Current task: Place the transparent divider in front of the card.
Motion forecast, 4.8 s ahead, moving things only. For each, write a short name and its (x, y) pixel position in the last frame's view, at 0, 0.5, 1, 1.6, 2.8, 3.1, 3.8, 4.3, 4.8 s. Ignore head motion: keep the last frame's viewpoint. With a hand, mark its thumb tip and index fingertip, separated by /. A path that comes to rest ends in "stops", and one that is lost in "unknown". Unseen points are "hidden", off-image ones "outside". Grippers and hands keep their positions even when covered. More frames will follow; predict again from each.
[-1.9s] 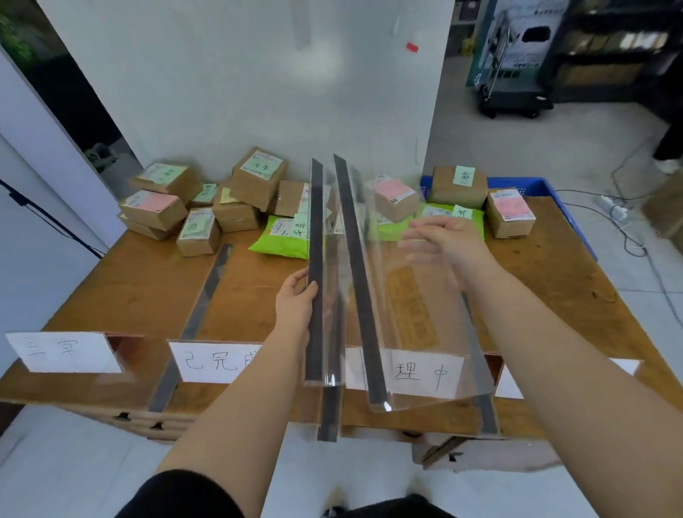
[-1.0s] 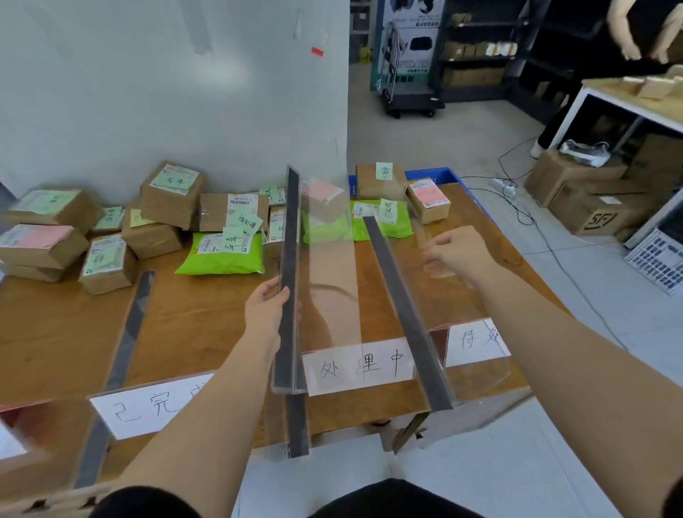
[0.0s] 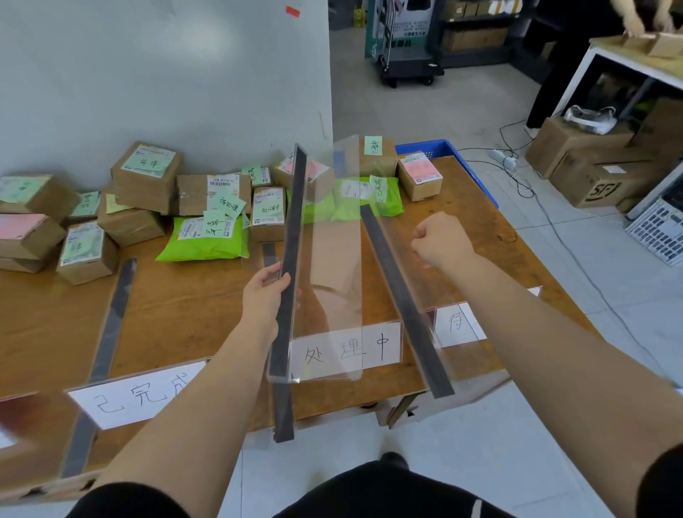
transparent divider with black strip: (430, 294) (433, 295) (418, 304) (411, 301) (404, 284) stops
transparent divider with black strip: (320, 262) (328, 265) (331, 261) (335, 261) (304, 251) (231, 262) (179, 284) (239, 291) (247, 328)
transparent divider with black strip: (316, 262) (325, 264) (329, 259) (335, 258) (297, 252) (207, 273) (100, 292) (112, 316) (111, 301)
left hand: (289, 276)/(284, 264) (298, 280)/(295, 268) (303, 274)/(299, 264) (308, 273)/(304, 263) (278, 269)/(264, 260) (180, 287)/(183, 278) (66, 318)/(80, 303) (53, 338)/(62, 325) (58, 323)/(69, 311)
right hand: (419, 241)/(416, 251) (425, 239)/(423, 245) (415, 261)/(411, 264) (416, 278)/(416, 259) (318, 220)/(334, 216) (239, 234)/(247, 238) (188, 238)/(180, 243) (237, 247)/(225, 258) (230, 280)/(233, 288)

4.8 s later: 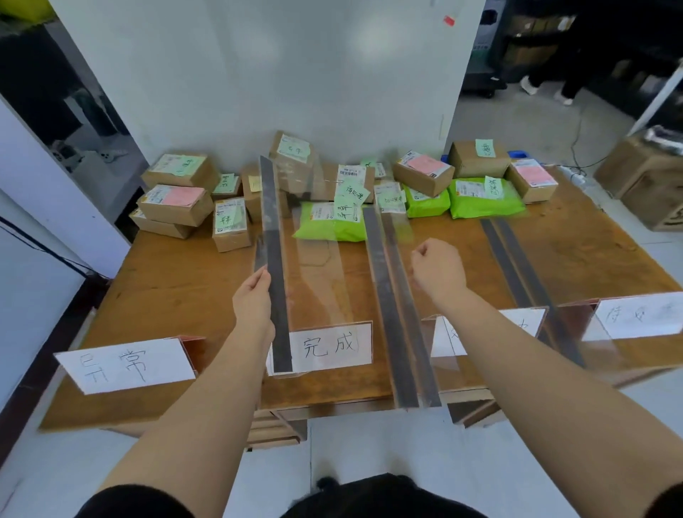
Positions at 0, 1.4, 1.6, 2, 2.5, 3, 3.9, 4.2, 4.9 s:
transparent divider with black strip: (411, 299) (405, 327) (403, 320) (401, 313) (396, 309) stops
transparent divider with black strip: (304, 262) (324, 265) (324, 265) (327, 262) (302, 258) (221, 273) (217, 315) (223, 326) (227, 323)
left hand: (268, 274)/(270, 267) (284, 273)/(285, 266) (284, 273)/(285, 267) (290, 271)/(290, 265) (266, 273)/(270, 265) (183, 283)/(192, 278) (205, 320)/(221, 299) (214, 352)/(222, 315) (223, 335)/(230, 303)
right hand: (418, 251)/(414, 260) (416, 316)/(416, 303) (417, 307)/(419, 286) (404, 291)/(416, 279) (322, 240)/(318, 231) (244, 242)/(232, 249) (210, 295)/(219, 297) (216, 312)/(223, 308) (222, 304)/(227, 323)

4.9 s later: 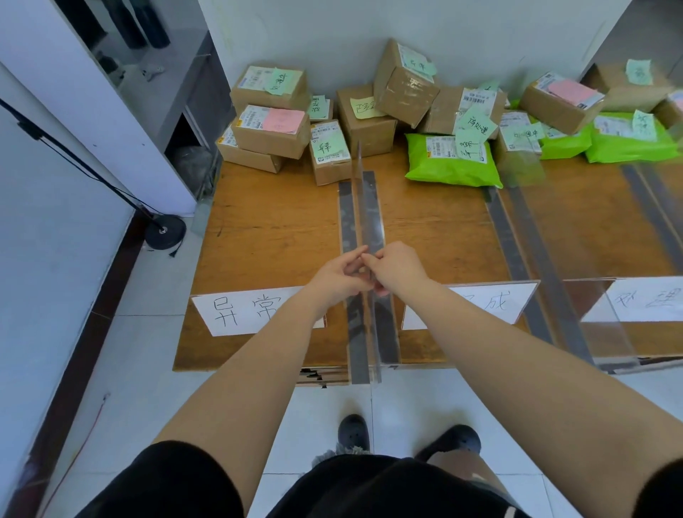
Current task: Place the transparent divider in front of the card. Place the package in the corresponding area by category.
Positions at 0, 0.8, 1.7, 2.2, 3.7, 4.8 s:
transparent divider with black strip: (544, 267) (544, 267) (544, 267) (548, 274) (528, 253) (528, 253)
left hand: (375, 287)/(368, 250) (384, 279)/(371, 240) (417, 226)/(406, 193) (631, 294)/(601, 287) (480, 182)/(463, 156) (249, 148)/(238, 138)
right hand: (365, 251)/(369, 273) (368, 245)/(370, 263) (432, 217)/(429, 208) (593, 254)/(593, 247) (537, 160)/(523, 133) (279, 125)/(287, 112)

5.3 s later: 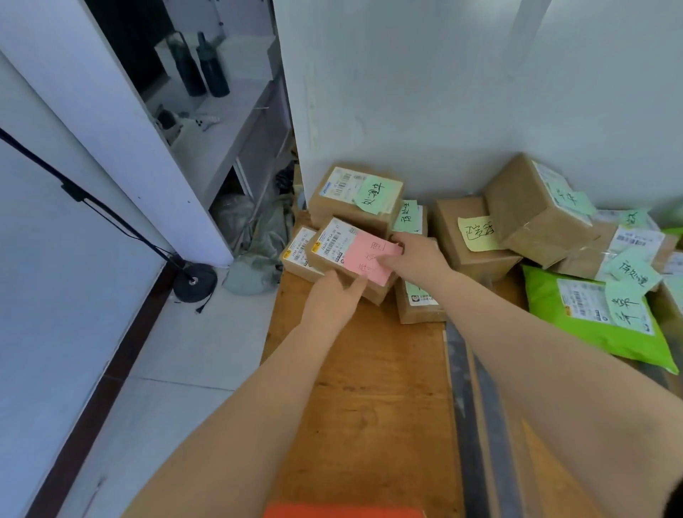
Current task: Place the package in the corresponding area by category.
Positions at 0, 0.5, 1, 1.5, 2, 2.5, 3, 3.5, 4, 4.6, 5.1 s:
small cardboard box with pink note: (353, 257) (345, 263) (447, 323) outside hidden outside outside outside outside outside outside
left hand: (363, 272)/(349, 273) (333, 301)/(310, 267) (423, 426)/(387, 330) unknown
right hand: (379, 255)/(384, 244) (360, 295)/(374, 286) (485, 416)/(506, 409) unknown

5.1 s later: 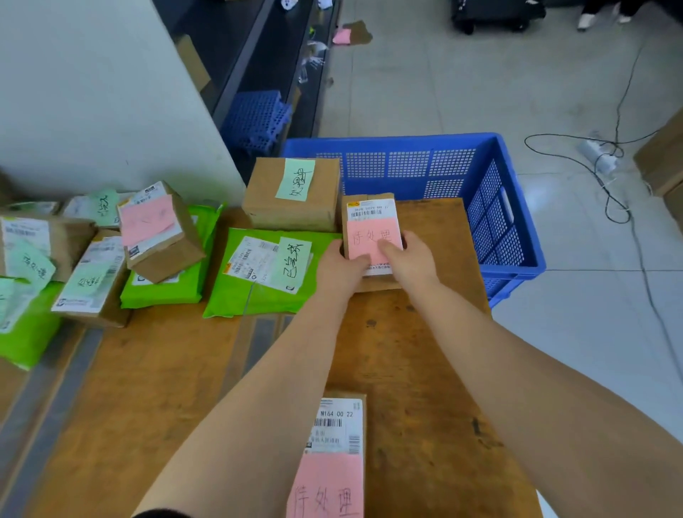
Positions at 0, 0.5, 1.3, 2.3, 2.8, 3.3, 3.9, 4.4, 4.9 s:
small cardboard box with pink note: (372, 239) (417, 300) (440, 479) (437, 444) stops
brown cardboard box with green note: (292, 192) (292, 192) (292, 192) (292, 192) (291, 187) (327, 150) (104, 212) hidden hidden
left hand: (367, 258)/(353, 244) (400, 337)/(371, 299) outside/(395, 478) (313, 215)/(294, 211) (304, 198)/(293, 201) (320, 169)/(299, 161) (10, 219)/outside unknown
right hand: (382, 237)/(392, 230) (435, 310)/(441, 287) (456, 514)/(464, 474) (331, 206)/(347, 181) (299, 172)/(317, 155) (343, 147)/(362, 133) (116, 236)/(184, 136) unknown

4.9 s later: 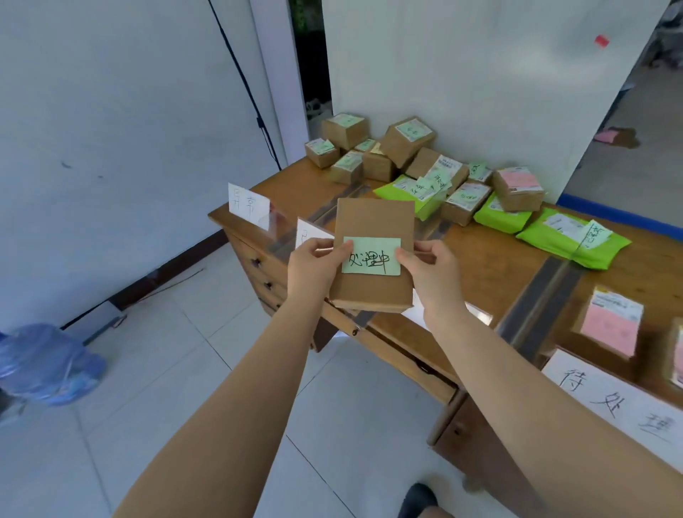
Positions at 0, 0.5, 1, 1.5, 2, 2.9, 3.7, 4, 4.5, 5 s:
brown cardboard box with green note: (372, 255) (452, 208) (468, 243) (461, 259) (465, 263) stops
green mailer bag with green note: (573, 237) (573, 237) (573, 237) (573, 237) (573, 237) (573, 237) (615, 203) (655, 159) (515, 143) (336, 171)
left hand: (350, 238)/(340, 244) (436, 188)/(428, 197) (459, 225)/(448, 231) (453, 252)/(446, 246) (488, 211)/(476, 200) (582, 219)/(575, 211) (590, 197)/(586, 187) (621, 156)/(622, 133) (495, 157)/(455, 152) (332, 182)/(294, 164)
right hand: (396, 249)/(407, 246) (476, 203)/(480, 206) (488, 238)/(494, 243) (480, 252)/(488, 261) (502, 220)/(522, 218) (613, 230)/(632, 237) (638, 209)/(668, 212) (670, 172)/outside (532, 156)/(553, 155) (357, 185)/(390, 177)

